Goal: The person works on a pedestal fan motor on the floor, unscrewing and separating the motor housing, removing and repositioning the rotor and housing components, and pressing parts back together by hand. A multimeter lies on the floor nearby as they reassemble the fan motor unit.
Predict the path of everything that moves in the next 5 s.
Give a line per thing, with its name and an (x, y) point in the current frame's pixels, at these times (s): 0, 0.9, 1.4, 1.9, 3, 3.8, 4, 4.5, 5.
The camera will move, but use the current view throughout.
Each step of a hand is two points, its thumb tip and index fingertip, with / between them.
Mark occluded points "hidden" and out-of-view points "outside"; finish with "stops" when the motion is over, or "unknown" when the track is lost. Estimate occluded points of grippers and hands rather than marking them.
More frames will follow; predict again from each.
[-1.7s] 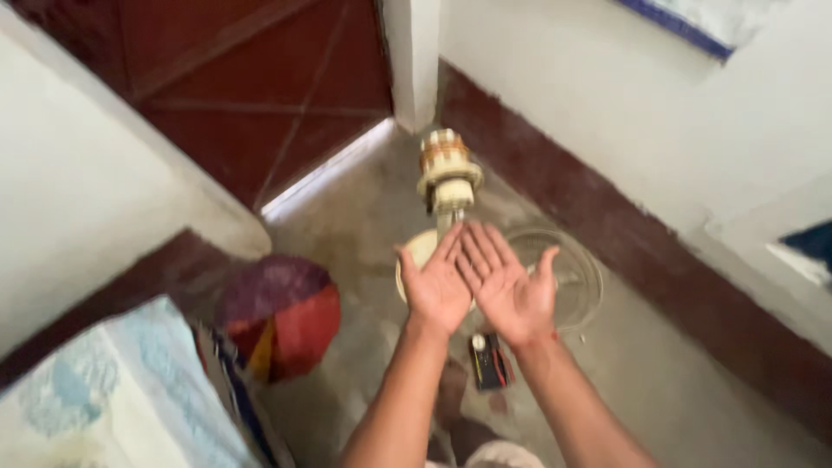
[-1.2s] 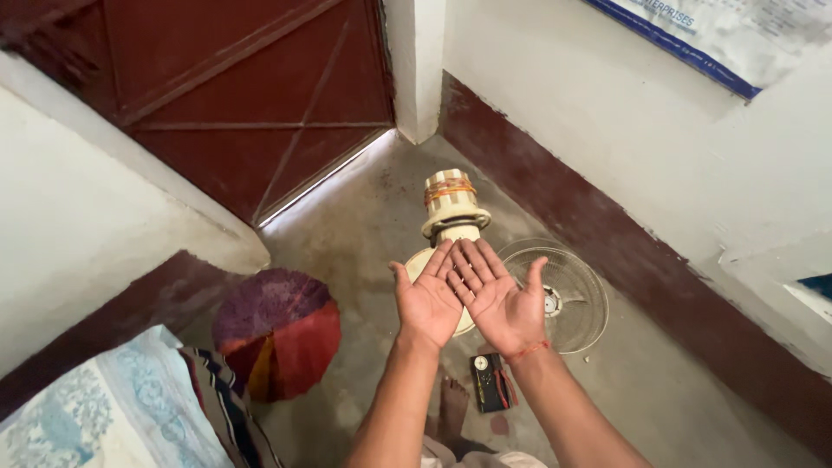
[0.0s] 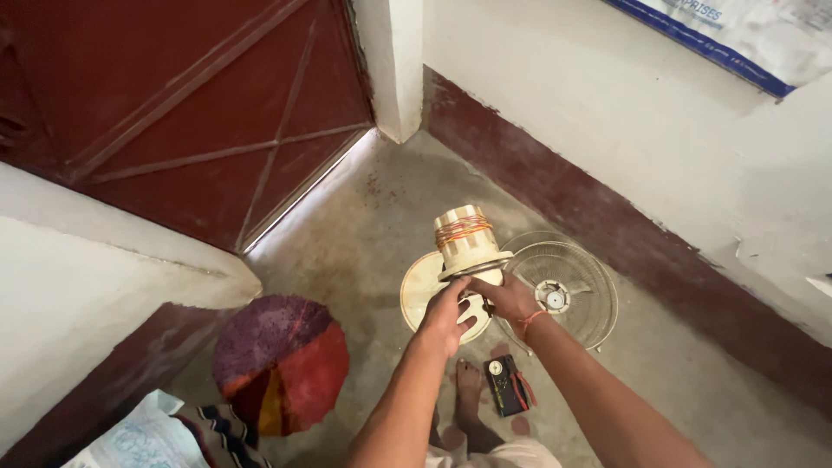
cream fan motor with dark band: (478, 276) (487, 302) (484, 308) (473, 304) (472, 316) (487, 307) (476, 311) (482, 307) (502, 297)
left hand: (465, 279)/(467, 280) (470, 289)/(485, 300) (451, 298)/(466, 297) (446, 298)/(466, 297) (447, 310)/(462, 301) (448, 312)/(471, 300) (446, 312)/(462, 307) (448, 300)/(464, 292) (401, 267)/(433, 294)
right hand: (471, 282)/(472, 280) (476, 321)/(488, 311) (488, 331)/(484, 309) (481, 315)/(478, 286) (487, 342)/(477, 307) (458, 331)/(455, 307) (464, 324)/(510, 272) (462, 330)/(505, 273) (479, 315)/(520, 268)

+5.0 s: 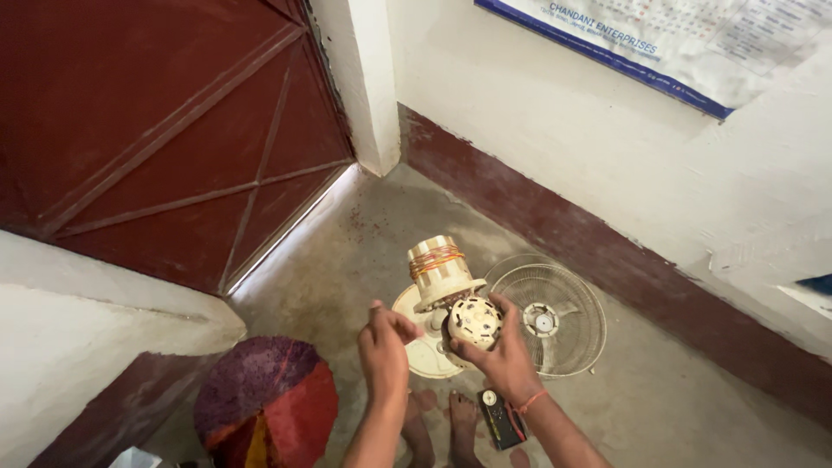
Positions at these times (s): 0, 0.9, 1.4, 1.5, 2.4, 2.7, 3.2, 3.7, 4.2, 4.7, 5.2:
cream fan motor with dark band: (474, 325) (462, 338) (463, 339) (462, 338) (458, 343) (458, 345) (458, 343) (473, 334) stops
left hand: (374, 301)/(410, 326) (429, 330)/(452, 332) (428, 329)/(448, 331) (426, 328)/(449, 331) (426, 333)/(443, 337) (426, 331)/(440, 334) (425, 332)/(441, 335) (460, 343)/(456, 320) (414, 318)/(436, 328) (445, 327)/(451, 348) (420, 323)/(434, 349)
right hand: (453, 345)/(492, 295) (487, 401)/(466, 368) (489, 385)/(467, 359) (477, 394)/(452, 358) (535, 368)/(519, 323) (538, 352)/(525, 301) (515, 339)/(513, 306) (469, 347)/(474, 314) (473, 343)/(471, 322) (473, 347)/(470, 325) (474, 351)/(471, 322)

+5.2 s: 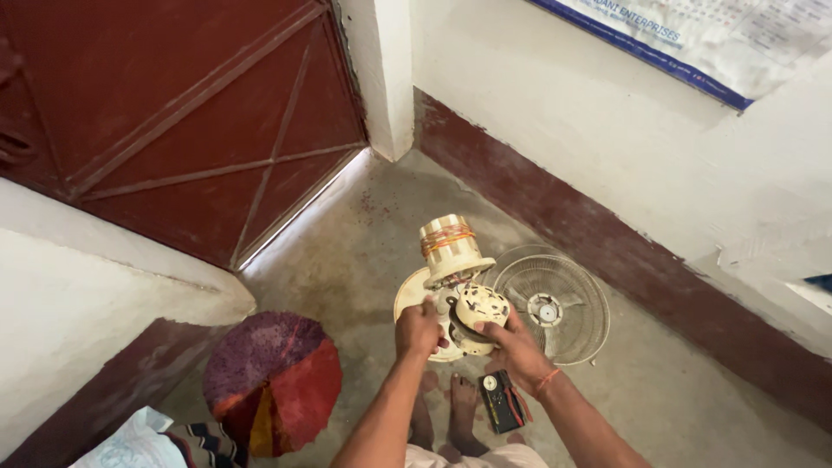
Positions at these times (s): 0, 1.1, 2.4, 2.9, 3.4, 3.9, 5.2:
cream fan motor with dark band: (478, 315) (470, 314) (465, 309) (462, 304) stops
left hand: (428, 300)/(441, 325) (431, 296)/(434, 313) (437, 288)/(457, 296) (433, 283)/(457, 289) (454, 303)/(451, 289) (455, 308)/(452, 288) (431, 286)/(456, 293)
right hand: (480, 326)/(479, 300) (471, 321)/(471, 300) (458, 319)/(486, 281) (458, 318)/(483, 295) (489, 311)/(501, 289) (490, 294)/(485, 285) (453, 325)/(466, 300)

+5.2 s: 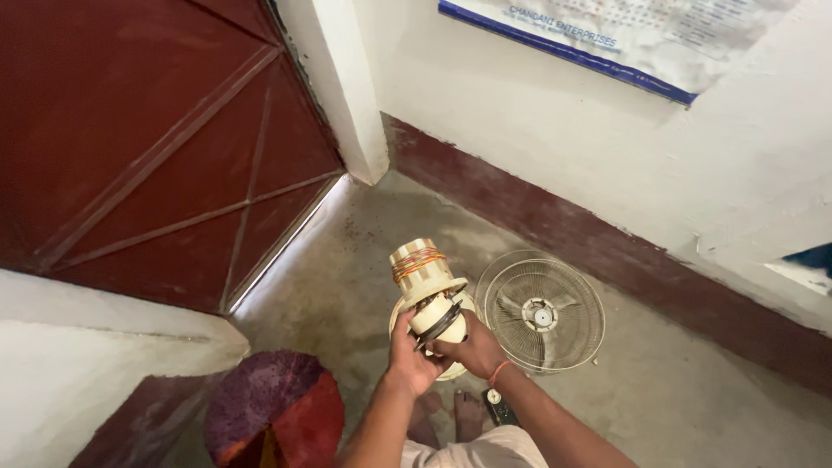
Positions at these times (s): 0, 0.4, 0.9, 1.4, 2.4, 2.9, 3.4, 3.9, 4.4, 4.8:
cream fan motor with dark band: (439, 324) (438, 319) (445, 317) (448, 316) (440, 305) (442, 311) (447, 307) (444, 301) (441, 304) (440, 308)
left hand: (410, 310)/(437, 314) (399, 301)/(434, 319) (409, 304)/(413, 286) (408, 306)/(419, 289) (409, 301)/(419, 287) (408, 306)/(417, 291) (412, 303)/(409, 295) stops
right hand: (435, 348)/(448, 320) (434, 341)/(441, 321) (439, 337)/(449, 324) (442, 333)/(447, 327) (434, 315)/(437, 316) (428, 331)/(456, 310) (436, 331)/(467, 293) (427, 316)/(446, 309) (422, 319)/(441, 312) (419, 322)/(444, 315)

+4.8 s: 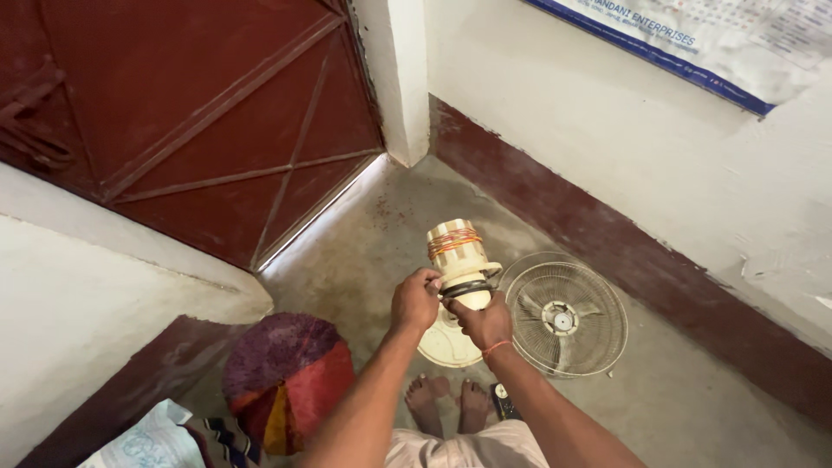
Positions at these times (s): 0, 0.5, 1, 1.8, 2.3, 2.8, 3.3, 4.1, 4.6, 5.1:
cream fan motor with dark band: (469, 291) (470, 293) (475, 296) (473, 292) (469, 292) (475, 292) (478, 301) (477, 314) (479, 303) (479, 301)
left hand: (438, 281)/(437, 277) (431, 283)/(437, 277) (421, 288)/(420, 280) (447, 304)/(442, 301) (434, 281)/(445, 259) (434, 288)/(450, 266) (405, 290)/(407, 286) (446, 292)/(458, 282) (448, 290)/(461, 286) (448, 287)/(469, 285)
right hand: (447, 302)/(472, 299) (464, 300)/(465, 303) (485, 293)/(480, 306) (467, 307)/(479, 297) (456, 303)/(479, 297) (470, 294)/(477, 294) (482, 310)/(481, 303) (477, 340)/(491, 310) (477, 320)/(489, 299) (480, 316)/(490, 294)

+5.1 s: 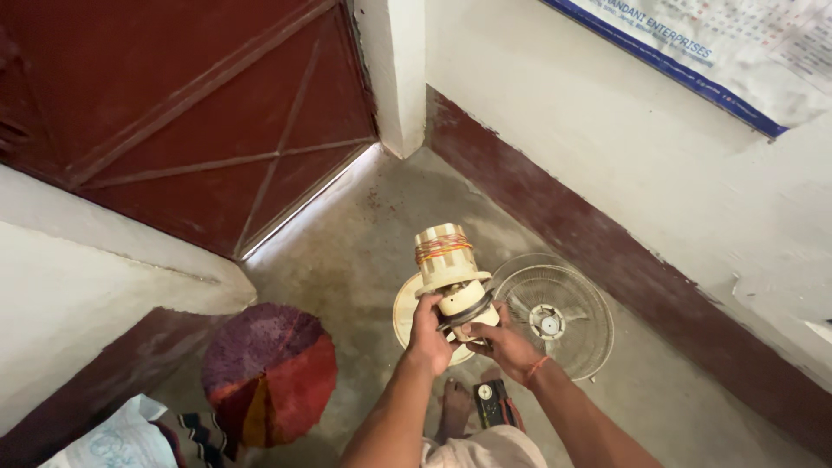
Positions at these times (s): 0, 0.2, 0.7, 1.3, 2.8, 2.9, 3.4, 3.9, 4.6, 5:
cream fan motor with dark band: (468, 311) (463, 310) (463, 308) (459, 298) (456, 300) (457, 298) (462, 301) (458, 299) stops
left hand: (437, 295)/(458, 292) (428, 292)/(449, 283) (410, 302)/(404, 280) (418, 308)/(431, 280) (424, 292)/(427, 278) (422, 290)/(427, 277) (427, 290)/(427, 279) (426, 289)/(425, 279) (416, 298)/(429, 279) (418, 300)/(426, 281)
right hand: (469, 329)/(480, 303) (463, 327)/(475, 306) (458, 323)/(474, 308) (466, 295)/(455, 300) (453, 301)/(452, 303) (452, 300)/(448, 299) (457, 313)/(469, 306) (453, 304)/(458, 302) (479, 288)/(441, 300) (478, 286)/(435, 299)

